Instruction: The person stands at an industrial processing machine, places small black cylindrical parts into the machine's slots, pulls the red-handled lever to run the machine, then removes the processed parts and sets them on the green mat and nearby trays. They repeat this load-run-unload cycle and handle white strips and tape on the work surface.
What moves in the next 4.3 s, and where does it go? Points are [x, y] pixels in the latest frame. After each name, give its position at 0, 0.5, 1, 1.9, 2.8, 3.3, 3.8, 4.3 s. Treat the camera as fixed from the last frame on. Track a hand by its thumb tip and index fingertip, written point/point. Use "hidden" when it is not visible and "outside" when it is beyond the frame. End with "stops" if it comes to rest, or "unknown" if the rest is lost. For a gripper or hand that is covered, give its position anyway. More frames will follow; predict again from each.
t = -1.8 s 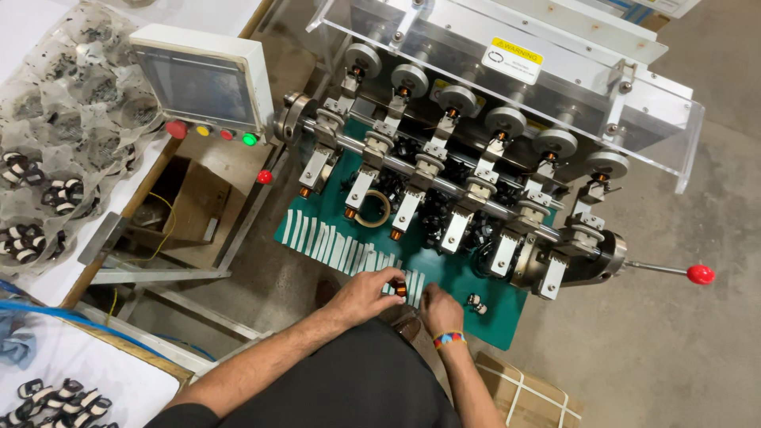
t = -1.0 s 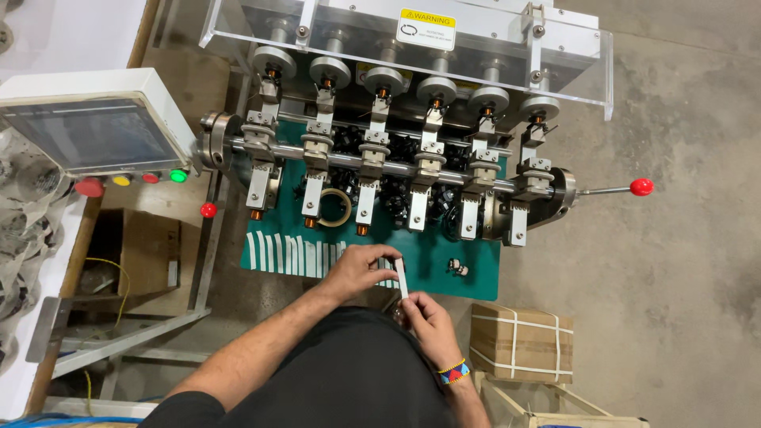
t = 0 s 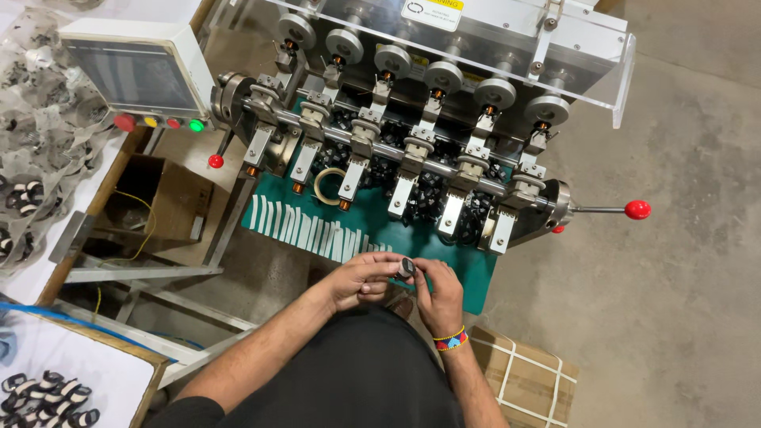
copper-wound black bobbin: [405, 269] [400, 278] [426, 292] [434, 272] stops
copper-wound black bobbin: [345, 204] [345, 204] [345, 204] [350, 210] [383, 262] [400, 255] [371, 231] [317, 228]
white tape strip: [403, 272] [403, 280] [423, 291] [434, 272] stops
left hand: [395, 269]/[409, 266] [397, 288]/[409, 245] [380, 239]/[378, 227] [348, 258]/[350, 253] [382, 274]/[399, 257] [400, 268]/[408, 246] [380, 244]/[380, 229] [342, 249]/[341, 234]
right hand: [417, 268]/[418, 260] [410, 272]/[412, 270] [421, 293]/[431, 286] [380, 214]/[366, 221] [407, 254]/[398, 283] [418, 279]/[417, 279] [378, 265]/[370, 276] [399, 266]/[408, 256]

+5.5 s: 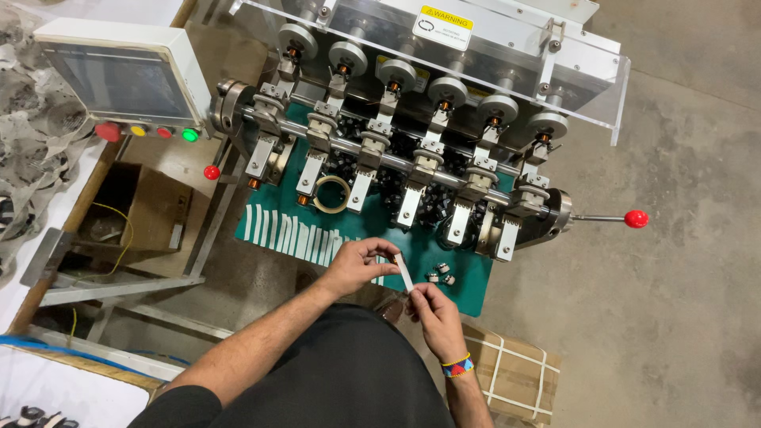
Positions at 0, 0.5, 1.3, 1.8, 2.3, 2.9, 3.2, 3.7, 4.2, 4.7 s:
copper-wound black bobbin: [395, 257] [380, 268] [343, 272] [419, 268] [430, 264] stops
copper-wound black bobbin: [302, 200] [302, 200] [302, 200] [302, 200] [302, 200] [293, 240] [307, 254] [345, 244] [361, 254] [397, 254]
white tape strip: [404, 272] [387, 271] [349, 274] [384, 268] [422, 261] [422, 261] [422, 261] [422, 261] hidden hidden
left hand: [396, 268]/[398, 253] [380, 273]/[391, 259] [363, 288]/[363, 266] [326, 183]/[321, 175] [311, 241]/[319, 237] [300, 253]/[309, 235] [317, 272]/[335, 256] [351, 258]/[362, 245] [357, 265]/[366, 248] [380, 256]/[382, 247]
right hand: [414, 291]/[409, 291] [398, 266]/[404, 248] [364, 291]/[363, 280] [414, 271]/[419, 264] [341, 250]/[339, 240] [330, 237]/[319, 258] [344, 256]/[333, 283] [372, 263]/[351, 286] [383, 252]/[379, 258] [366, 284]/[361, 297]

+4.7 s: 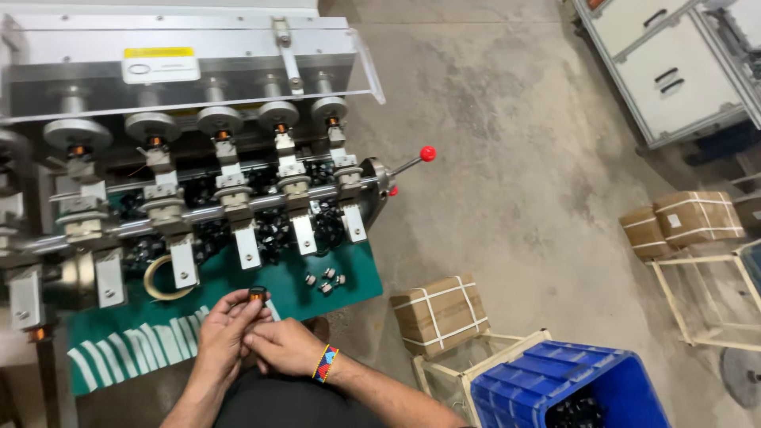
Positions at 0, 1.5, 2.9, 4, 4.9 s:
copper-wound black bobbin: [257, 296] [191, 343] [265, 313] hidden [305, 285]
copper-wound black bobbin: [37, 334] [37, 334] [37, 334] hidden [43, 361]
white tape strip: hidden [262, 348] [274, 307] hidden [307, 285]
left hand: [251, 305]/[249, 294] [205, 354]/[193, 330] [261, 330]/[258, 286] [82, 286]/[75, 280] [103, 368]/[102, 351]
right hand: [249, 341]/[255, 355] [254, 332]/[254, 327] [280, 299]/[272, 293] [288, 301]/[292, 291] [136, 315]/[134, 343]

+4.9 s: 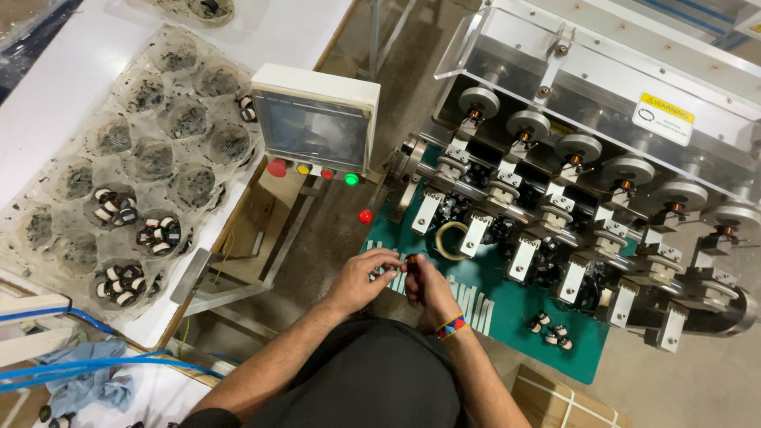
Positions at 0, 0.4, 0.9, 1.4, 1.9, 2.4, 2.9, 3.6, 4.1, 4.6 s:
copper-wound black bobbin: [410, 263] [478, 312] [564, 365] [531, 321] [521, 322] [498, 316] [456, 328] [509, 334] [506, 309] [539, 333]
white tape strip: [489, 317] [489, 317] [489, 317] [489, 317] [489, 317] [489, 317] [489, 317] [501, 332] [512, 345] [513, 323]
left hand: [396, 279]/[401, 267] [451, 311]/[468, 295] [491, 332]/[509, 319] [487, 312]/[491, 294] [483, 314]/[482, 301] [466, 311]/[461, 295] [442, 333]/[440, 305] [483, 335]/[501, 319] [487, 317]/[491, 291] [512, 344]/[524, 330]
right hand: [423, 255]/[407, 272] [471, 298]/[456, 324] [531, 340]/[527, 336] [533, 343]/[520, 347] [515, 354]/[512, 355] [491, 335]/[499, 319] [477, 294]/[477, 289] [491, 332]/[494, 314] [514, 342]/[501, 346] [510, 331]/[501, 342]

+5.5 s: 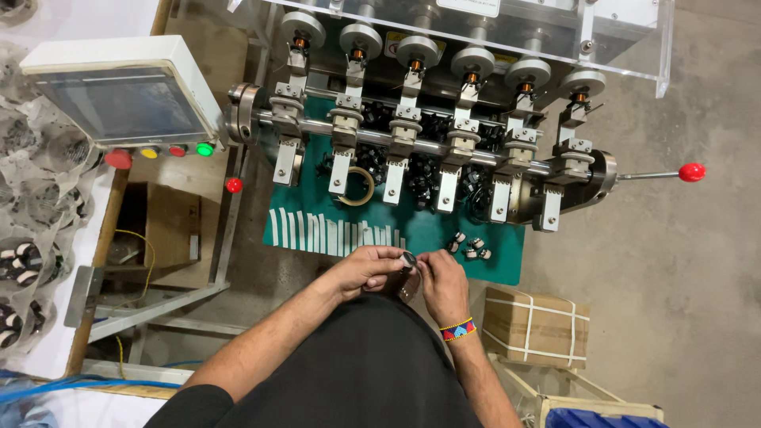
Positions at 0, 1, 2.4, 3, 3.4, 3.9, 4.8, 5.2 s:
copper-wound black bobbin: [408, 259] [418, 267] [478, 258] stops
white tape strip: [405, 262] [418, 268] [477, 261] [477, 261] [477, 261] [477, 261] hidden hidden
handful of empty black bobbins: hidden hidden hidden hidden [418, 203] [398, 241] [403, 265] [419, 272]
empty black bobbin: hidden hidden hidden hidden hidden hidden [437, 250] [463, 263]
left hand: [397, 261]/[407, 259] [412, 279]/[422, 234] [434, 217]/[434, 182] [424, 224]/[426, 195] [404, 188]/[426, 182] [409, 208]/[422, 226] [419, 250]/[420, 259] [441, 257]/[442, 267]
right hand: [419, 261]/[421, 260] [426, 267]/[424, 258] [452, 334]/[452, 335] [448, 344]/[447, 346] [449, 336]/[448, 338] [447, 319]/[448, 321] [428, 260]/[434, 250] [449, 264]/[444, 253]

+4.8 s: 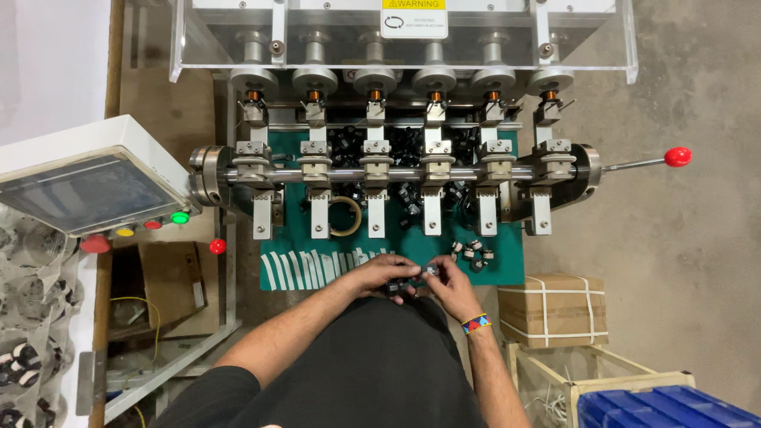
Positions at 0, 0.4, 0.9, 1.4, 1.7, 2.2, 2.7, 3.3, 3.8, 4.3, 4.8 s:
handful of empty black bobbins: [402, 283] [420, 288] [437, 289] [426, 286] [425, 261] [413, 278] [394, 263] [405, 269] [379, 298] [374, 285] [366, 280]
empty black bobbin: [430, 271] [459, 282] [508, 251] [527, 237] stops
empty black bobbin: hidden hidden hidden hidden hidden [471, 250] [474, 231] [481, 239] stops
empty black bobbin: hidden hidden hidden hidden hidden hidden hidden [425, 259] [423, 225] [431, 226] [438, 227]
left hand: [415, 266]/[419, 273] [439, 269]/[442, 277] [446, 269]/[447, 262] [430, 270]/[432, 257] [445, 263]/[437, 247] [425, 248]/[422, 249] [411, 266]/[407, 252] [420, 273]/[417, 255] [384, 275]/[389, 272] [375, 265]/[379, 257] [370, 247]/[377, 247]
right hand: [427, 273]/[431, 261] [448, 274]/[442, 263] [486, 250]/[481, 243] [503, 232]/[498, 228] [503, 230]/[491, 231] [460, 245]/[453, 241] [467, 227]/[459, 228] [433, 261]/[427, 256] [427, 232]/[424, 229] [431, 229]/[427, 230] [390, 257]/[388, 248]

